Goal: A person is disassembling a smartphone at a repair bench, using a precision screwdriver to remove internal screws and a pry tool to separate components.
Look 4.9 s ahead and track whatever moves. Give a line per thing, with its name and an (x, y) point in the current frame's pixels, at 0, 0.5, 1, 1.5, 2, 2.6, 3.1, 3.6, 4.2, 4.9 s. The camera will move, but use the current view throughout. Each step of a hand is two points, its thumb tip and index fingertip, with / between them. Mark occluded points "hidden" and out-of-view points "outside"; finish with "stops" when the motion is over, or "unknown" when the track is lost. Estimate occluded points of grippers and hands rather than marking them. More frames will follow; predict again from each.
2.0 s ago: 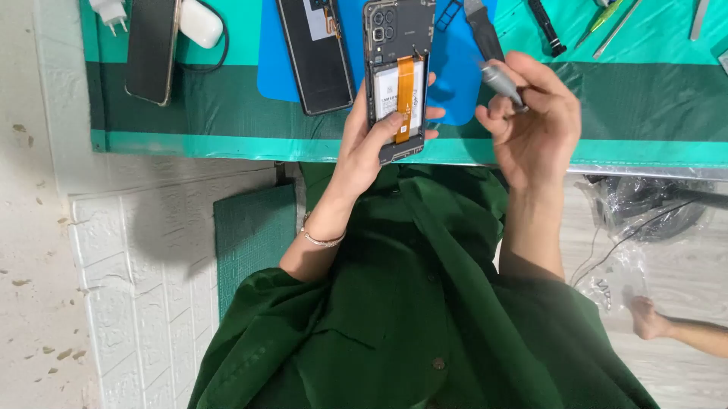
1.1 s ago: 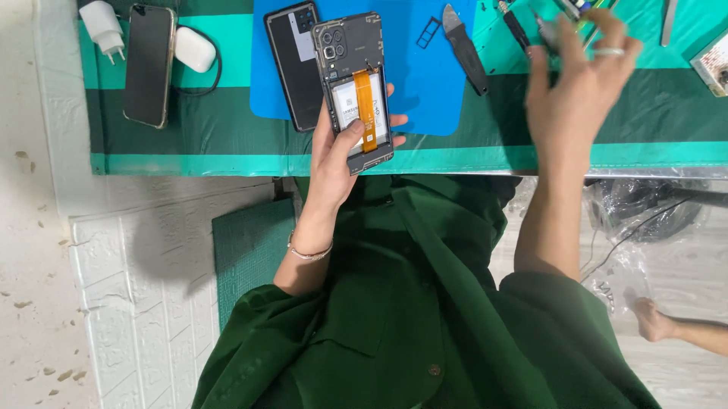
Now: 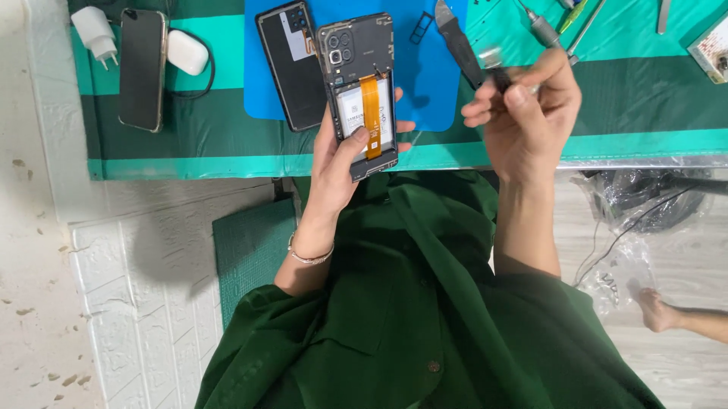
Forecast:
opened smartphone with exposed battery: (359, 97) (384, 101) (390, 108) (383, 99) (392, 102) (394, 108) (388, 107) (378, 102) (389, 57) (404, 36)
black precision screwdriver: (498, 75) (454, 118) (431, 143) (437, 146) (442, 143) (442, 156) (442, 153) (430, 136) (441, 78) (458, 62)
left hand: (368, 129)/(366, 77) (384, 140)/(391, 96) (385, 150)/(371, 91) (387, 147)/(369, 88) (383, 144)/(384, 96) (392, 152)/(384, 98) (388, 147)/(380, 94) (380, 138)/(371, 84) (386, 88)/(391, 27) (393, 71)/(409, 6)
right hand: (510, 89)/(519, 88) (445, 119)/(450, 109) (412, 144)/(413, 125) (416, 144)/(418, 128) (439, 136)/(427, 138) (437, 147)/(427, 139) (426, 149)/(426, 139) (429, 127)/(415, 117) (453, 68)/(433, 64) (445, 74)/(458, 45)

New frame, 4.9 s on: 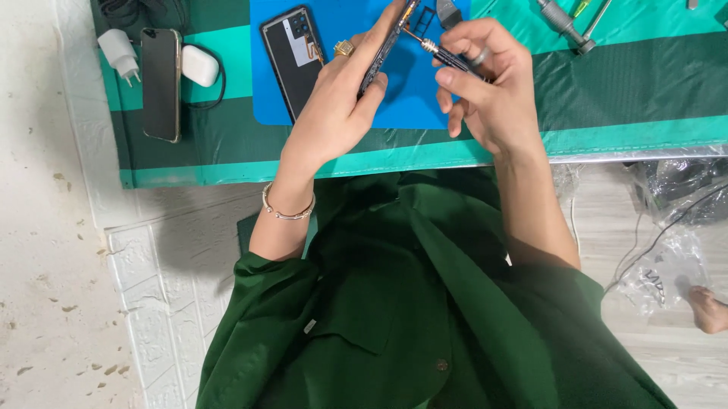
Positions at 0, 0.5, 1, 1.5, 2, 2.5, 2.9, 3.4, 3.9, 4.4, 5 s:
opened smartphone with exposed battery: (390, 38) (387, 38) (382, 40) (380, 38) (364, 23) (366, 15) (353, 18) (371, 32) stops
black precision screwdriver: (450, 59) (449, 58) (438, 53) (441, 54) (425, 21) (450, 22) (463, 18) (453, 31) stops
left hand: (383, 73)/(390, 8) (383, 71)/(389, 6) (378, 69)/(386, 7) (377, 65)/(380, 8) (367, 38)/outside (359, 16)/outside (355, 28)/outside (364, 42)/outside (362, 43)/(374, 1) (363, 46)/(375, 7) (364, 45)/(376, 8)
right hand: (434, 74)/(446, 43) (431, 76)/(442, 45) (437, 56)/(432, 41) (452, 29)/(430, 40) (423, 32)/(422, 2) (454, 26)/(454, 26) (474, 16)/(463, 18) (443, 25)/(435, 10) (439, 28)/(435, 18) stops

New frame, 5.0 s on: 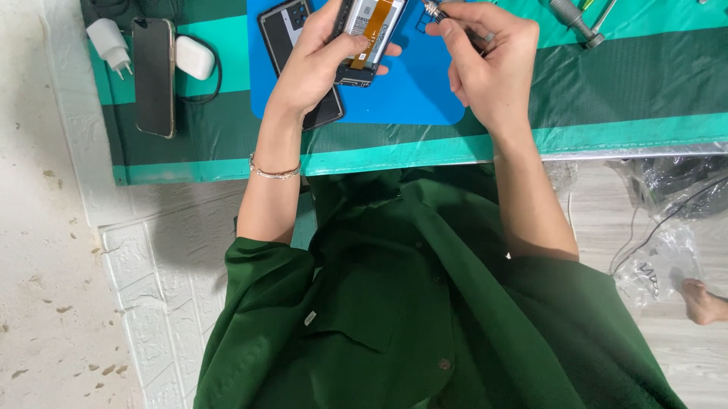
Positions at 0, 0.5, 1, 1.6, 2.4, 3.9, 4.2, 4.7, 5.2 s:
opened smartphone with exposed battery: (373, 23) (372, 24) (372, 25) (380, 28) (374, 27) outside outside (358, 7) (361, 10)
black precision screwdriver: (458, 25) (459, 25) (458, 25) (462, 30) (457, 30) (440, 18) (438, 17) (437, 21) (439, 23)
left hand: (367, 36)/outside (366, 36)/outside (366, 38)/outside (379, 51)/(388, 0) (370, 45)/(382, 2) (361, 42)/outside (357, 43)/outside (357, 42)/outside (359, 42)/outside
right hand: (448, 19)/(440, 7) (451, 17)/(436, 1) (457, 15)/(438, 7) (460, 15)/(438, 12) (437, 33)/(442, 34) (420, 10)/outside (418, 9)/outside (418, 22)/outside outside

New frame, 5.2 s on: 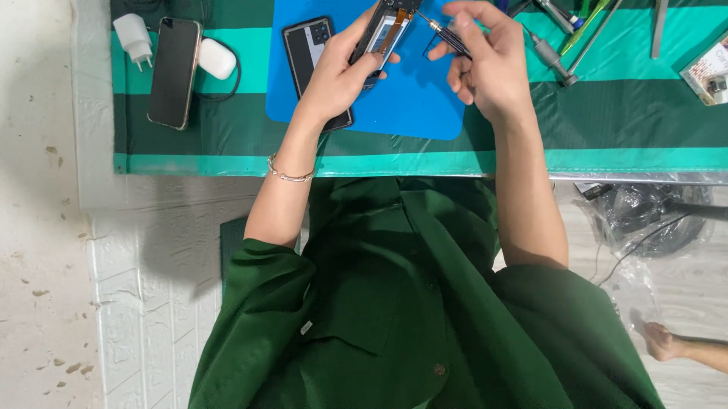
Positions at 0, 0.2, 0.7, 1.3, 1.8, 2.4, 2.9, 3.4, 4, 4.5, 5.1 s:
black precision screwdriver: (453, 41) (453, 39) (454, 36) (463, 44) (456, 42) (454, 32) (459, 17) (479, 4) (482, 6) hidden hidden
left hand: (381, 52)/(390, 5) (382, 50)/(394, 5) (383, 50)/(392, 2) (381, 41)/outside (376, 39)/(392, 10) (380, 43)/(396, 8) (377, 34)/outside (381, 35)/(397, 2) (381, 38)/(397, 6) (388, 50)/(396, 5) (386, 46)/(394, 6)
right hand: (460, 19)/(443, 10) (439, 46)/(447, 18) (452, 26)/(448, 21) (451, 40)/(458, 32) (442, 33)/(448, 36) (458, 27)/(447, 19) (463, 13)/outside (472, 5)/outside (479, 3)/(466, 6) (470, 19)/outside (467, 26)/outside

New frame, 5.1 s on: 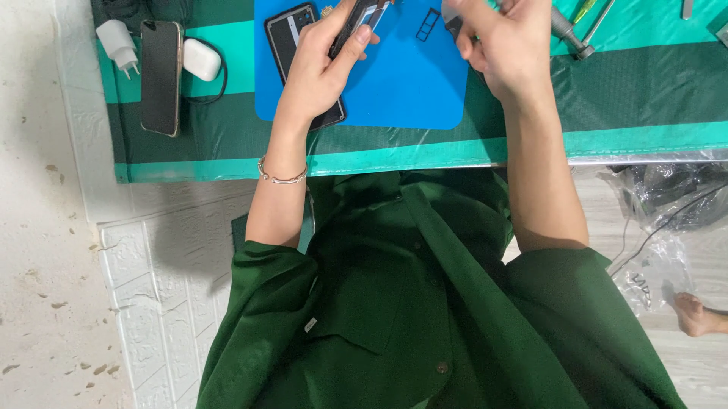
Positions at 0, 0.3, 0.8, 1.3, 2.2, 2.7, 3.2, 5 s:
left hand: (365, 33)/outside (365, 35)/outside (366, 35)/outside (367, 35)/outside (367, 33)/outside (371, 45)/(373, 25) (352, 38)/outside (364, 26)/outside
right hand: outside outside outside outside (478, 9)/(472, 2) unknown

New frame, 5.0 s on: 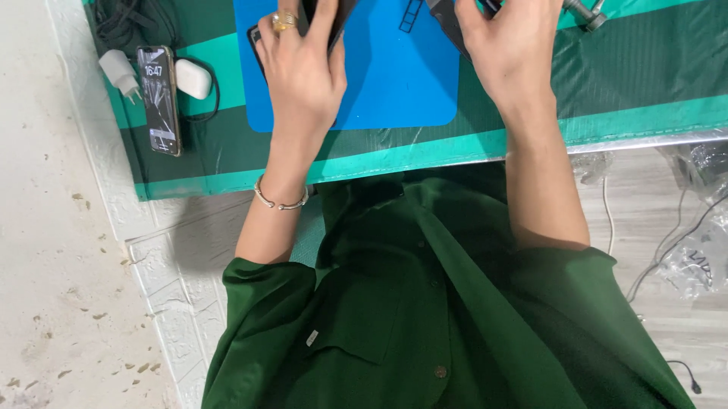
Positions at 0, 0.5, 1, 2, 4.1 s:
opened smartphone with exposed battery: (339, 16) (346, 17) (324, 49) (339, 61) hidden
left hand: (331, 34)/outside (342, 33)/outside (315, 60)/(337, 25) (326, 90)/(345, 55) (364, 98)/(361, 91)

